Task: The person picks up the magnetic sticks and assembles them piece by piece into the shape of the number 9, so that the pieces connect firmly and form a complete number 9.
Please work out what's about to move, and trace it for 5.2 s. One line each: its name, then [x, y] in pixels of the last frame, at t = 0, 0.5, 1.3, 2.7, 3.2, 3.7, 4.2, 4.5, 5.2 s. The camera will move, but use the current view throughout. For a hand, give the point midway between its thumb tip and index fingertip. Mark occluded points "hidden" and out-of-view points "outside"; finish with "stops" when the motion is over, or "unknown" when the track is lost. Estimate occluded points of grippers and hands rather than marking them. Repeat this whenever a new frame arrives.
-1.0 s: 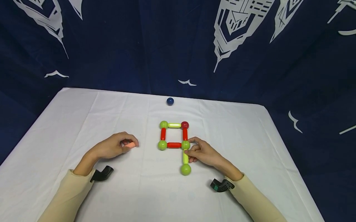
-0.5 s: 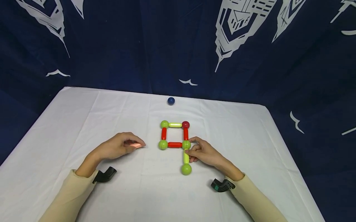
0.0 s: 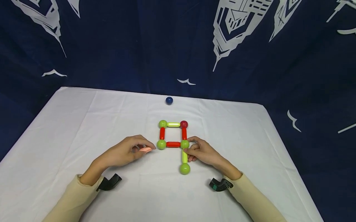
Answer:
pink magnetic stick: [145, 150] [159, 161] [172, 164] stops
left hand: [153, 151] [167, 162] [178, 165] [179, 166] [175, 140] [170, 104] [171, 99] [173, 100] [174, 107]

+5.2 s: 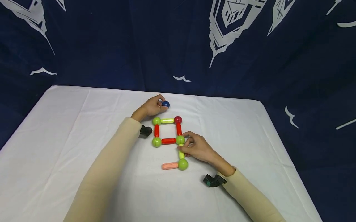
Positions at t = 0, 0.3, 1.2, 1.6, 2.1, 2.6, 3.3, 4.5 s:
pink magnetic stick: [170, 166] [170, 166] [170, 166] [170, 166] [170, 166] [170, 166] [167, 161] [170, 157]
blue magnetic ball: [165, 105] [161, 104] [156, 148] [153, 160] [154, 164] [154, 165] [153, 163] [156, 158]
red and green magnetic stick-and-ball assembly: [171, 137] [171, 137] [171, 137] [171, 137] [170, 137] [170, 136] [170, 133] [170, 129]
left hand: [170, 105] [166, 105] [164, 151] [161, 164] [160, 168] [161, 169] [162, 144] [162, 135]
right hand: [184, 143] [183, 143] [184, 143] [187, 153] [180, 167] [181, 166] [179, 162] [180, 158]

